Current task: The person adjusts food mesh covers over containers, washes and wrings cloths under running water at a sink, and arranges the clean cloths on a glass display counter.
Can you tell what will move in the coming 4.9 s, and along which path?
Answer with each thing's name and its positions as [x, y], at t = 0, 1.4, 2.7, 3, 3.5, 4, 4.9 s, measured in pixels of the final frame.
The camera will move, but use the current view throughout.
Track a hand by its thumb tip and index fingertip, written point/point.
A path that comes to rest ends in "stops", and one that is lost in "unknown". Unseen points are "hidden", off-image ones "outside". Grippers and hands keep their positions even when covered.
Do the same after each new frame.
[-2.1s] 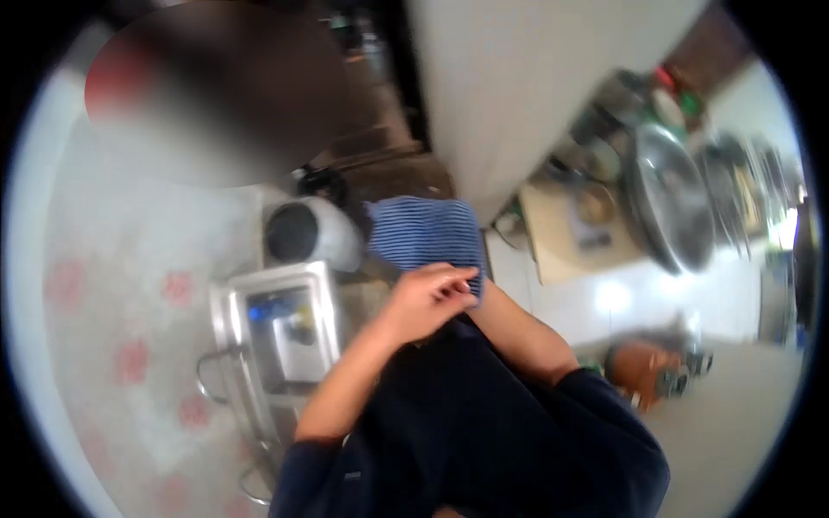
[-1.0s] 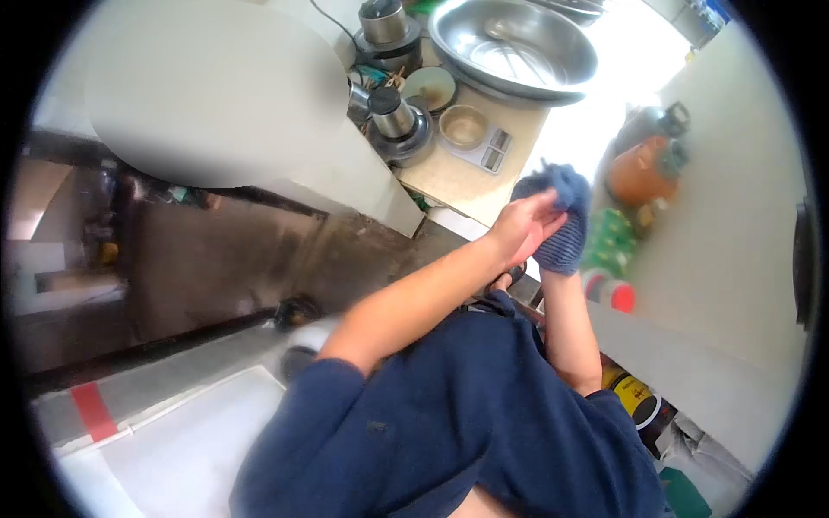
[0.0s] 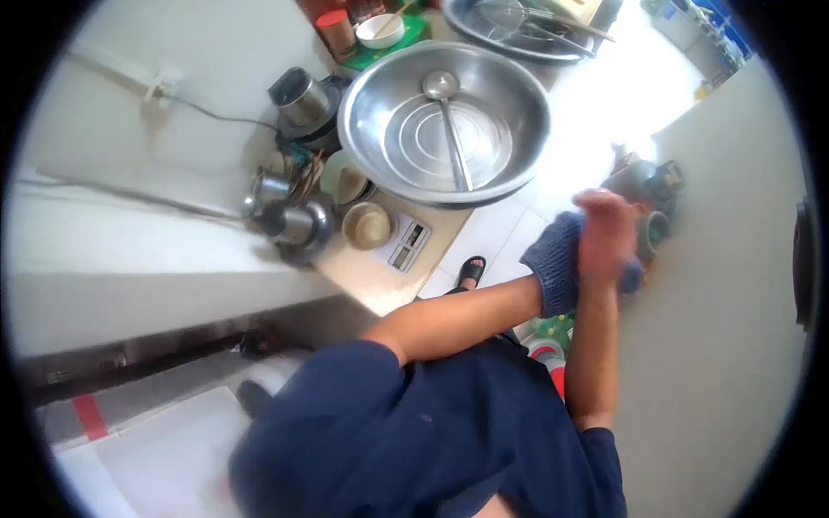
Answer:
blue striped cloth: [563, 259] [642, 91] [664, 15] [667, 13] outside outside outside
left hand: [603, 254]/[609, 248] [648, 52]/[656, 60] outside outside outside outside outside
right hand: [595, 203]/[584, 201] [685, 71]/[680, 70] [683, 11]/[684, 11] [684, 4]/[684, 6] outside outside outside

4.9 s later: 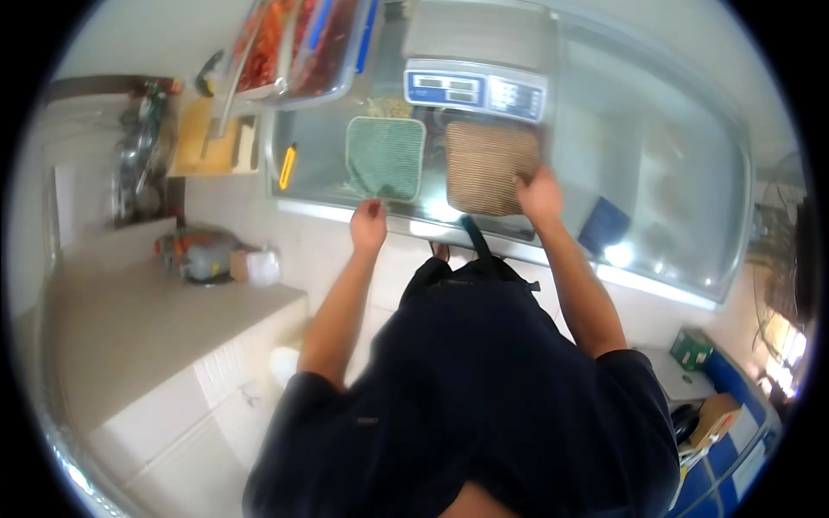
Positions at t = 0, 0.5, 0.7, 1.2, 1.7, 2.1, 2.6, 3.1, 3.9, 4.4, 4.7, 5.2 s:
brown striped cloth: [491, 167] [483, 162] [483, 167] [368, 205] [380, 155] [379, 170] [287, 244] [227, 283] [157, 248] [137, 238] [133, 230] [120, 216]
green striped cloth: [385, 158] [385, 158] [385, 158] [385, 158] [385, 158] [340, 186] [282, 227] [202, 241] [154, 252] [135, 236] [128, 229] [119, 221]
left hand: [382, 207]/[378, 202] [442, 141]/[442, 126] [446, 137]/[447, 132] [324, 192]/[321, 185] [349, 123]/[344, 115] [346, 147]/[346, 137] [254, 261]/[243, 263] [207, 293]/[209, 293] [142, 256]/[142, 256] [127, 241]/[128, 243] [124, 234]/[125, 235] [113, 220]/[113, 221]
right hand: [520, 179]/[538, 166] [514, 173]/[530, 167] [510, 150]/[525, 157] [395, 197]/[394, 188] [409, 135]/[423, 126] [408, 146]/[416, 138] [297, 224]/[286, 220] [220, 267]/[226, 264] [151, 245]/[155, 239] [130, 238]/[135, 236] [127, 230]/[131, 229] [116, 217]/[119, 218]

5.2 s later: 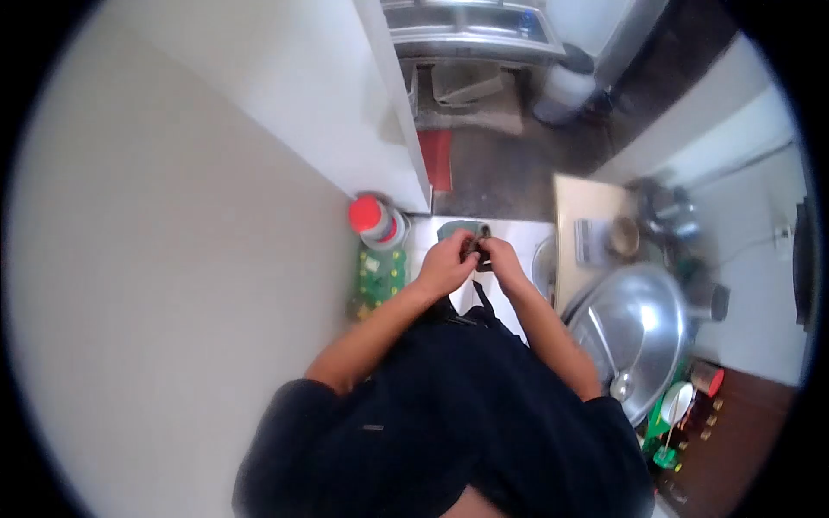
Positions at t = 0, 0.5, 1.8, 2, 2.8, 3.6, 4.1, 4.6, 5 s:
brown striped cloth: [481, 254] [555, 100] [384, 21] hidden hidden hidden hidden [415, 25] [394, 23]
green striped cloth: [460, 232] [563, 82] [398, 9] [399, 15] [397, 14] [395, 16] [400, 18] [406, 19] [394, 16]
left hand: [476, 254]/[471, 240] [554, 86]/[563, 90] [392, 13]/[403, 13] [392, 20]/[402, 19] [389, 21]/[399, 20] [387, 22]/[397, 20] [387, 29]/[397, 26] [393, 22]/[404, 22] [382, 23]/[389, 22]
right hand: [483, 241]/[473, 247] [561, 88]/[555, 91] outside outside [416, 19]/[414, 27] [411, 19]/[406, 25] [414, 20]/[418, 21] [424, 25]/[420, 26] [402, 16]/[399, 21]

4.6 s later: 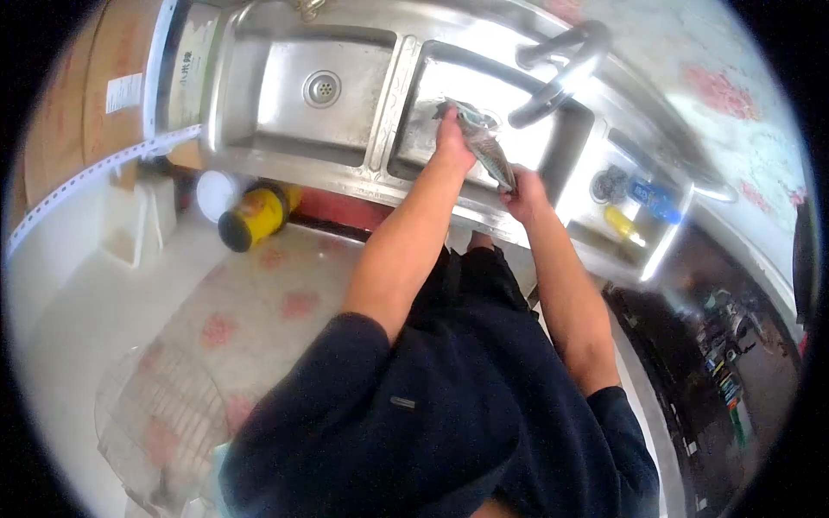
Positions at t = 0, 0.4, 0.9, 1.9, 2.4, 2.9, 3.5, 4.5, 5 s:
brown striped cloth: [490, 153] [445, 138] [467, 141] [457, 145] [461, 137] [452, 135] [472, 137] [437, 142] [468, 148]
green striped cloth: [479, 137] [451, 154] [470, 150] [457, 150] [459, 142] [457, 145] [472, 143] [445, 150] [470, 136]
left hand: [447, 104]/[472, 104] [417, 111]/[435, 106] [441, 118]/[451, 116] [441, 118]/[448, 121] [439, 125]/[440, 126] [436, 119]/[437, 115] [445, 105]/[478, 112] [433, 129]/[425, 119] [441, 106]/[473, 115]
right hand: [508, 165]/[498, 162] [472, 132]/[460, 134] [490, 135]/[493, 128] [480, 125]/[469, 128] [484, 137]/[490, 127] [474, 126]/[468, 129] [472, 152]/[480, 142] [460, 127]/[447, 136] [473, 154]/[472, 148]

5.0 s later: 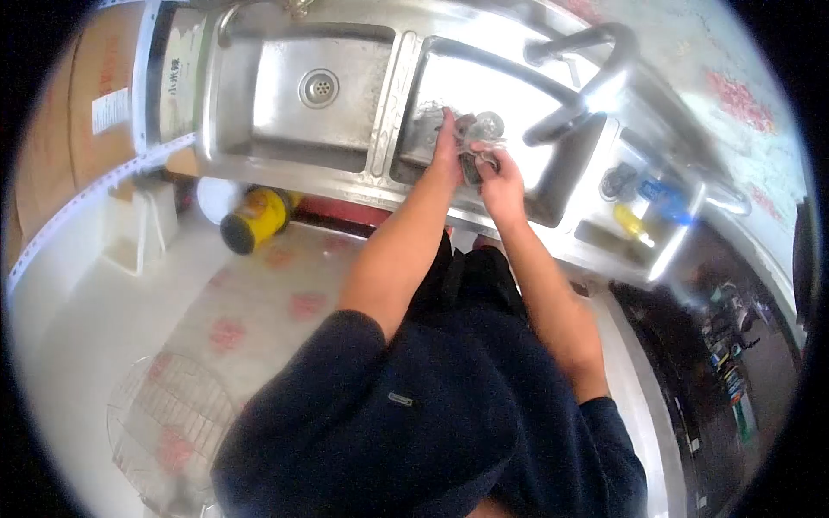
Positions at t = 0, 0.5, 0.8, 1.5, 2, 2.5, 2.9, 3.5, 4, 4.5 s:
brown striped cloth: [474, 153] [470, 148] [467, 145] [462, 139] [477, 137] [461, 139] [482, 148] [465, 149] [467, 146] [505, 179]
green striped cloth: [477, 140] [465, 153] [460, 159] [457, 144] [471, 139] [451, 145] [484, 140] [468, 133] [465, 131] [513, 157]
left hand: [445, 107]/[479, 116] [466, 107]/[493, 120] [457, 122]/[467, 126] [438, 151]/[432, 131] [447, 144]/[443, 132] [430, 147]/[420, 132] [477, 151]/[484, 153] [462, 120]/[470, 124] [460, 119]/[470, 124] [511, 144]/[521, 155]
right hand: [479, 160]/[478, 152] [459, 137]/[471, 136] [458, 126]/[468, 129] [485, 141]/[482, 128] [503, 149]/[502, 130] [488, 143]/[483, 124] [498, 118]/[500, 99] [495, 192]/[486, 171] [557, 132]/[549, 123] [579, 112]/[575, 101]

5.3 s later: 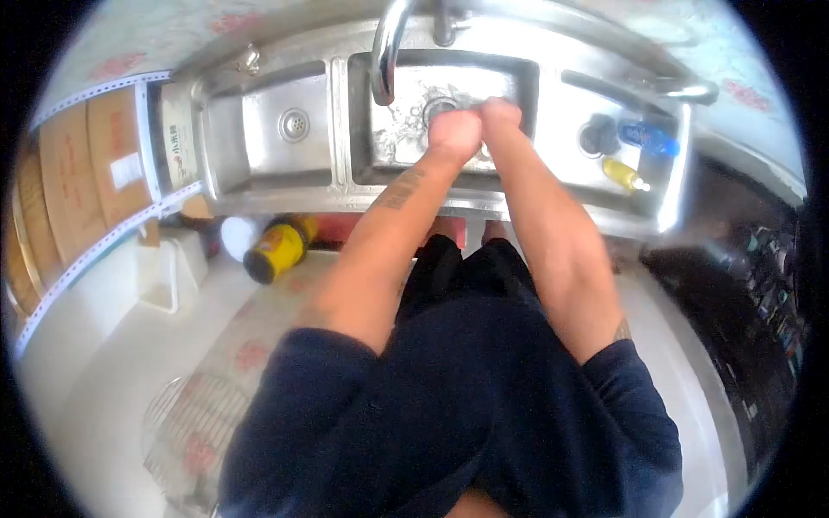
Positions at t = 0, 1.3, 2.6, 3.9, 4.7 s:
brown striped cloth: hidden hidden [658, 287] [553, 454] hidden
green striped cloth: hidden hidden [645, 297] [553, 457] [463, 479]
left hand: [473, 132]/[470, 124] [490, 146]/[477, 134] [662, 257]/[656, 261] [563, 456]/[564, 454] [458, 485]/[456, 484]
right hand: [477, 109]/[482, 105] [493, 87]/[495, 104] [661, 304]/[657, 300] [536, 458]/[538, 457] [458, 473]/[463, 471]

